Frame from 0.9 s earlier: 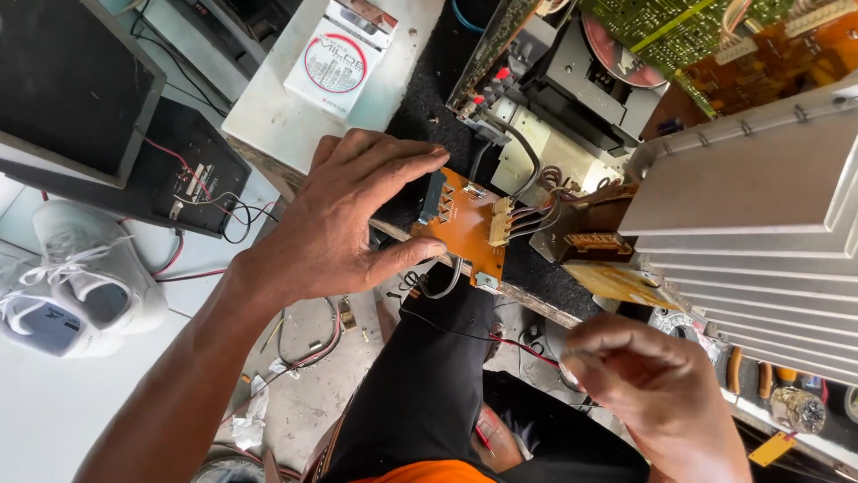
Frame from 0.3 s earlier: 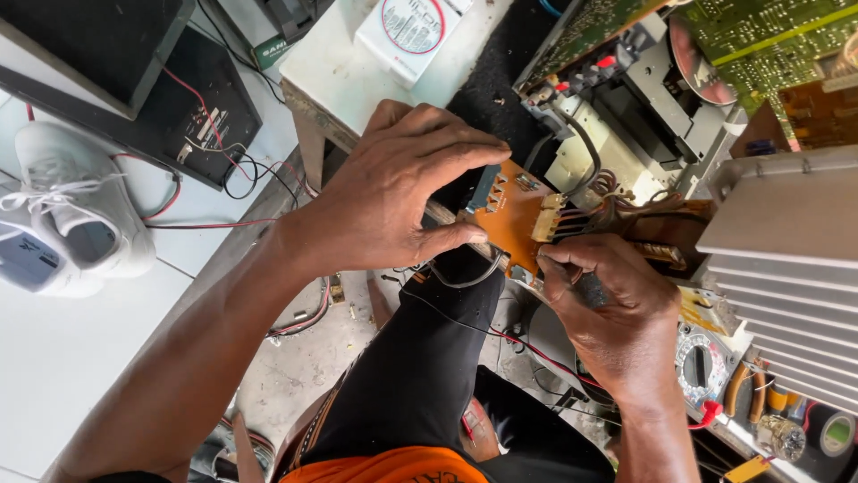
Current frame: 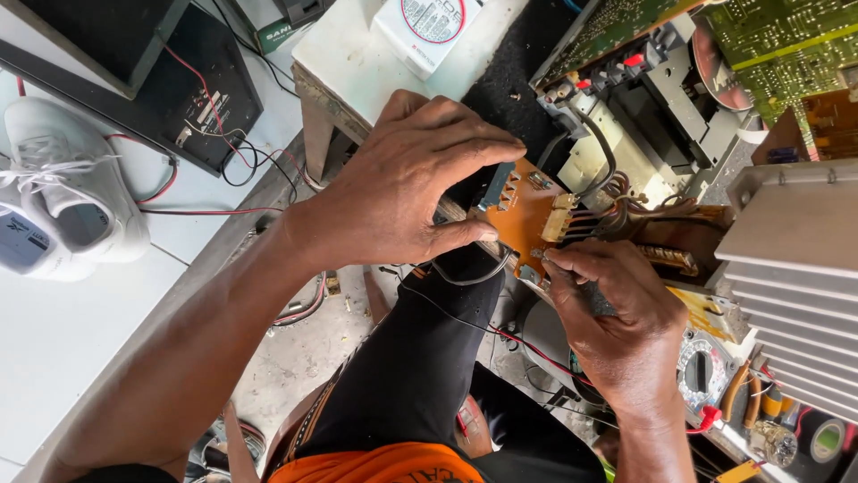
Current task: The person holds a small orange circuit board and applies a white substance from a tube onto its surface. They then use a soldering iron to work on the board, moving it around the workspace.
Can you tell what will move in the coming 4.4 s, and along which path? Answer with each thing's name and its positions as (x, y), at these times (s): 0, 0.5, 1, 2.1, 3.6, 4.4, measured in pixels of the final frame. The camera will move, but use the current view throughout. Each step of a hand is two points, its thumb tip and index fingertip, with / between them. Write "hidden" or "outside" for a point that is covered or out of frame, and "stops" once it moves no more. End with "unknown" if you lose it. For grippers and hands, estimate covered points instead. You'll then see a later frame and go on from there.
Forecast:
small silvery-grey scrap: (538, 254) (535, 253) (531, 253) (535, 251) (540, 252) (558, 254)
right hand: (553, 265)/(554, 258) (545, 270)/(549, 261) (557, 260)/(557, 255) (559, 263)/(556, 252) (584, 292)/(556, 248) (543, 381)/(561, 394)

